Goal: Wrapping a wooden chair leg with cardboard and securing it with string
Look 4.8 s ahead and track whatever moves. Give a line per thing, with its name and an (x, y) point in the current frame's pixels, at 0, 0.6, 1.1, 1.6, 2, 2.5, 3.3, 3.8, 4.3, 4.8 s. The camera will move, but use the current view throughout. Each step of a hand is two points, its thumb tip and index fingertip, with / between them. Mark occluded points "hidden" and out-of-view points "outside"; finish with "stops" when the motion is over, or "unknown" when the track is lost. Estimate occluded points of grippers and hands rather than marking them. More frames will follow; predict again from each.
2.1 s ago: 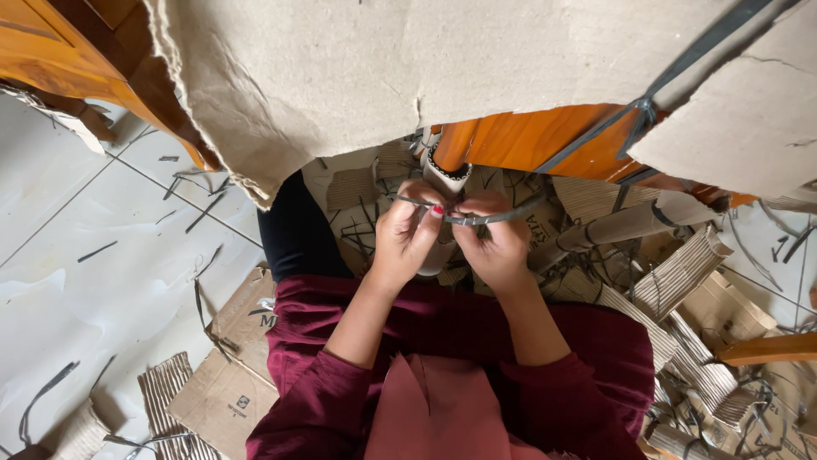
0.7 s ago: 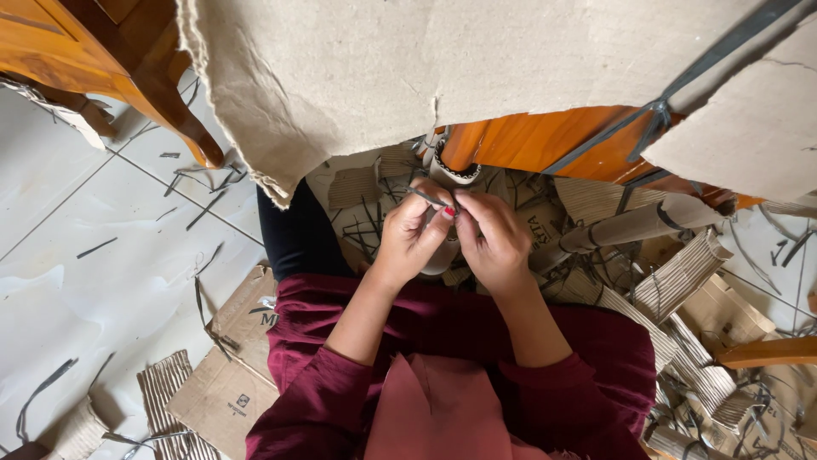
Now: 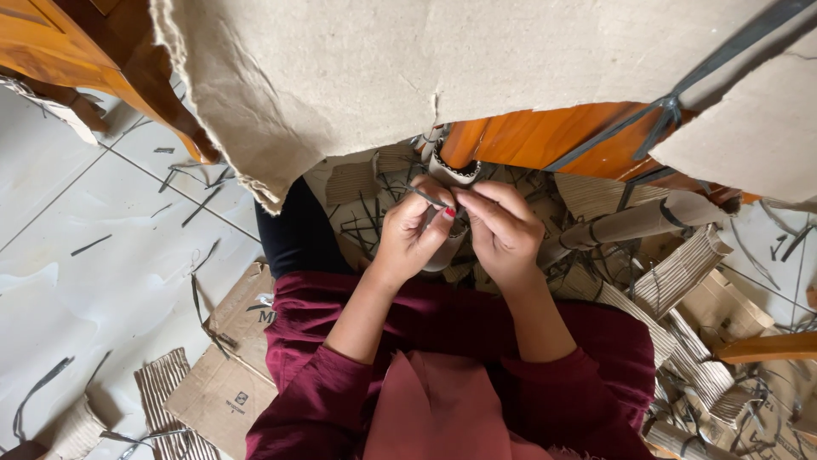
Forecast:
dark grey plastic string: (448, 207) (449, 208) (453, 212) (453, 208) (451, 203) (447, 204) (443, 186) (454, 191) stops
left hand: (450, 207)/(451, 210) (453, 208)/(452, 210) (451, 205)/(451, 208) (451, 203)/(453, 206) (442, 196)/(449, 201) (400, 185)/(413, 193) (411, 191)/(415, 192) (442, 203)/(450, 209) (436, 188)/(438, 194) (439, 197)/(446, 195)
right hand: (471, 198)/(459, 193) (469, 204)/(458, 202) (457, 218)/(465, 201) (468, 203)/(472, 201) (502, 214)/(485, 210) (507, 241)/(491, 258) (478, 192)/(477, 213) (489, 208)/(486, 224) (495, 200)/(492, 219) (404, 243)/(406, 260)

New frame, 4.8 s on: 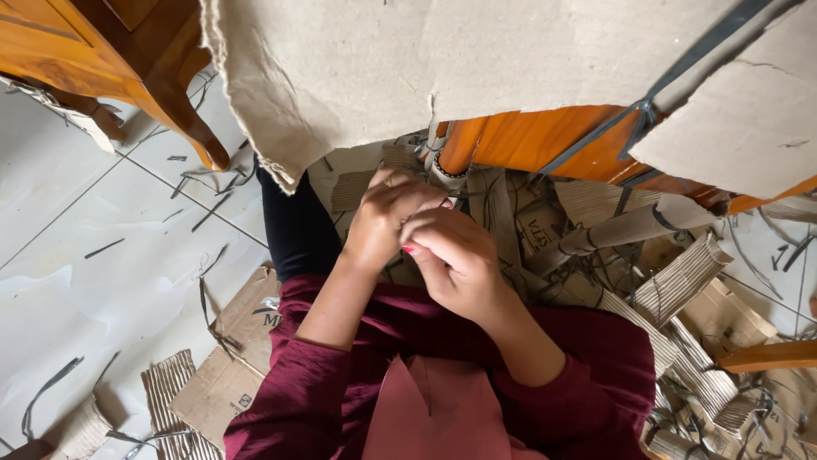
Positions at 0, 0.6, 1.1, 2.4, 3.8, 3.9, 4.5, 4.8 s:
dark grey plastic string: (452, 193) (435, 199) (437, 190) (443, 193) stops
dark grey plastic string: hidden hidden hidden hidden (462, 292) (462, 295) (458, 274) (471, 275)
left hand: (440, 197)/(446, 196) (440, 198)/(445, 200) (438, 212)/(414, 169) (409, 194)/(388, 195) (461, 304)/(457, 290) (457, 312)/(459, 296) (459, 282)/(459, 255) (472, 285)/(477, 267)
right hand: (406, 238)/(408, 255) (451, 201)/(446, 201) (458, 195)/(442, 194) (476, 178)/(471, 182) (467, 279)/(467, 279) (466, 272)/(466, 267) (469, 267)/(463, 275) (473, 262)/(468, 260)

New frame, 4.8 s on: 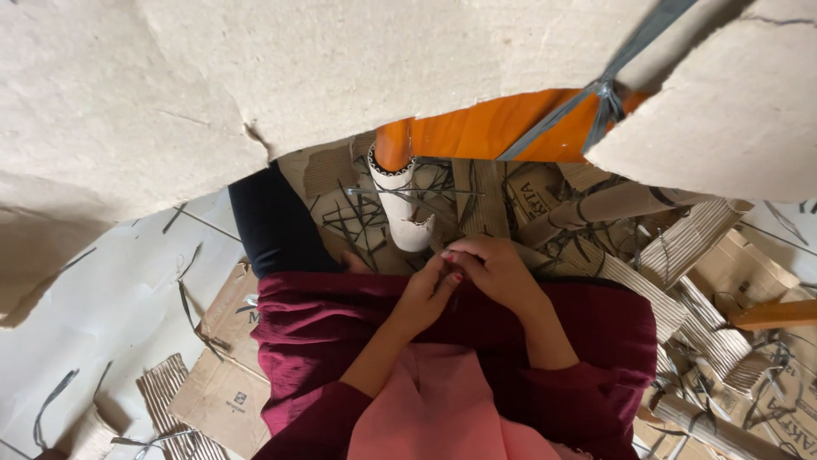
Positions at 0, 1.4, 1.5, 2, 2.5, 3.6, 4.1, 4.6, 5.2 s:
dark grey plastic string: (451, 264) (428, 211) (414, 189) (409, 197) (413, 260) (415, 259) (415, 260) (385, 243) (405, 232)
left hand: (454, 274)/(458, 253) (357, 234)/(357, 221) (351, 198)/(351, 175) (366, 202)/(371, 207) (402, 240)/(401, 245) (416, 241)/(415, 246) (421, 240)/(419, 247) (375, 226)/(379, 238) (381, 216)/(389, 234)
right hand: (451, 253)/(445, 250) (502, 174)/(496, 171) (461, 160)/(451, 168) (447, 195)/(445, 199) (428, 234)/(442, 211) (425, 180)/(434, 181) (436, 204)/(426, 199) (446, 190)/(439, 189) (425, 187)/(425, 178)

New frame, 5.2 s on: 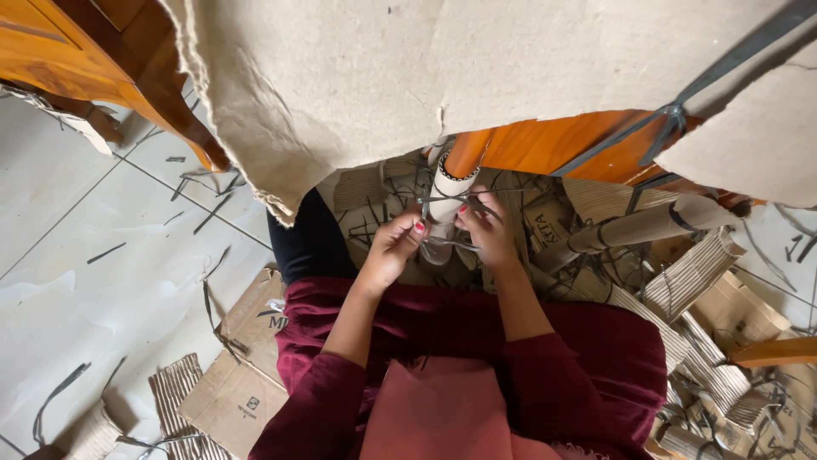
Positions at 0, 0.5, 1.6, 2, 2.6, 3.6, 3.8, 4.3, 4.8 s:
dark grey plastic string: (442, 240) (422, 227) (433, 252) (440, 267) (486, 300) (476, 220) (475, 235) (468, 247) (475, 235)
left hand: (424, 223)/(428, 241) (436, 220)/(436, 234) (428, 242)/(434, 256) (441, 302)/(442, 315) (501, 293)/(489, 299) (460, 222)/(468, 223) (461, 223)/(474, 217) (457, 227)/(469, 230) (458, 230)/(465, 236)
right hand: (462, 201)/(460, 194) (455, 193)/(461, 192) (425, 219)/(437, 205) (432, 218)/(443, 203) (439, 239)/(455, 202) (497, 226)/(490, 219) (483, 252)/(474, 248) (476, 238)/(476, 220) (511, 236)/(510, 230)

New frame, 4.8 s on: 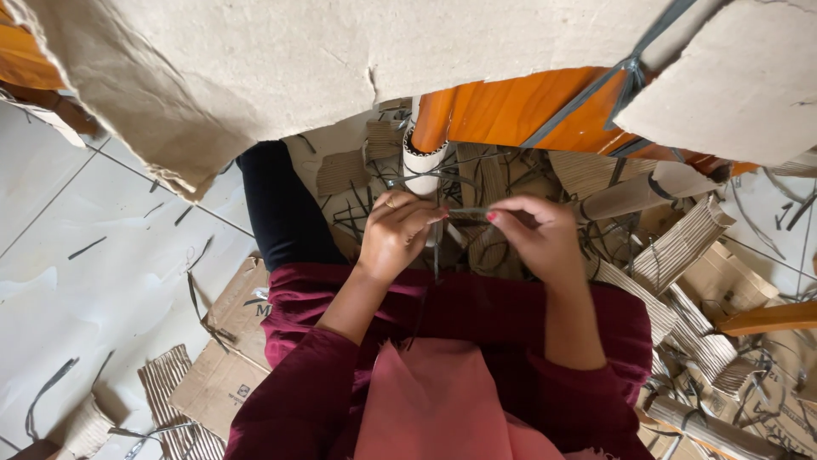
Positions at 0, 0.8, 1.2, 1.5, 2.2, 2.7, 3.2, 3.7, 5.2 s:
dark grey plastic string: (453, 213) (431, 227) (437, 223) (447, 213) (451, 216) (452, 207) (456, 216) (444, 201) (423, 200)
left hand: (435, 209)/(443, 215) (438, 213)/(440, 223) (441, 211)/(440, 223) (440, 207)/(442, 221) (439, 208)/(442, 220) (438, 205)/(442, 216) (442, 207)/(444, 217) (422, 202)/(423, 208) (393, 199)/(401, 218)
right hand: (490, 213)/(489, 207) (440, 191)/(445, 203) (446, 200)/(451, 209) (450, 194)/(454, 209) (463, 215)/(456, 223) (467, 194)/(481, 200) (472, 214)/(473, 226) (520, 181)/(509, 200) (451, 192)/(449, 191)

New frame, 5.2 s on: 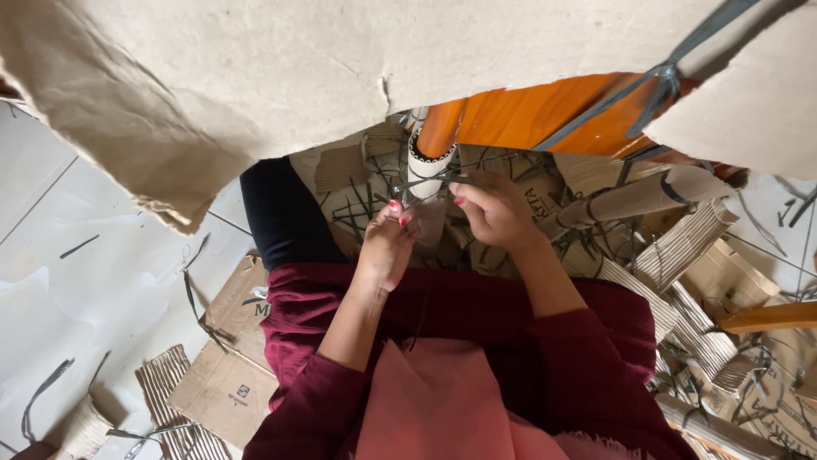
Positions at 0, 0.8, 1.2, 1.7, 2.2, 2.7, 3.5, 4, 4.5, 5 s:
dark grey plastic string: (426, 202) (451, 233) (445, 235) (426, 208) (419, 204) (420, 209) (427, 213) (429, 203) (440, 206) (448, 214)
left hand: (395, 201)/(403, 220) (446, 232)/(440, 226) (449, 227)/(446, 212) (436, 209)/(437, 211) (421, 198)/(430, 198) (418, 214)/(406, 205) (421, 210)/(404, 200) (402, 203)/(378, 211) (453, 231)/(439, 210) (438, 209)/(424, 204)
right hand: (455, 195)/(453, 193) (469, 219)/(469, 231) (448, 245)/(448, 248) (440, 214)/(447, 202) (448, 214)/(431, 209) (435, 208)/(428, 200) (432, 220)/(431, 219) (464, 190)/(455, 191) (468, 197)/(461, 193) (458, 227)/(457, 218)

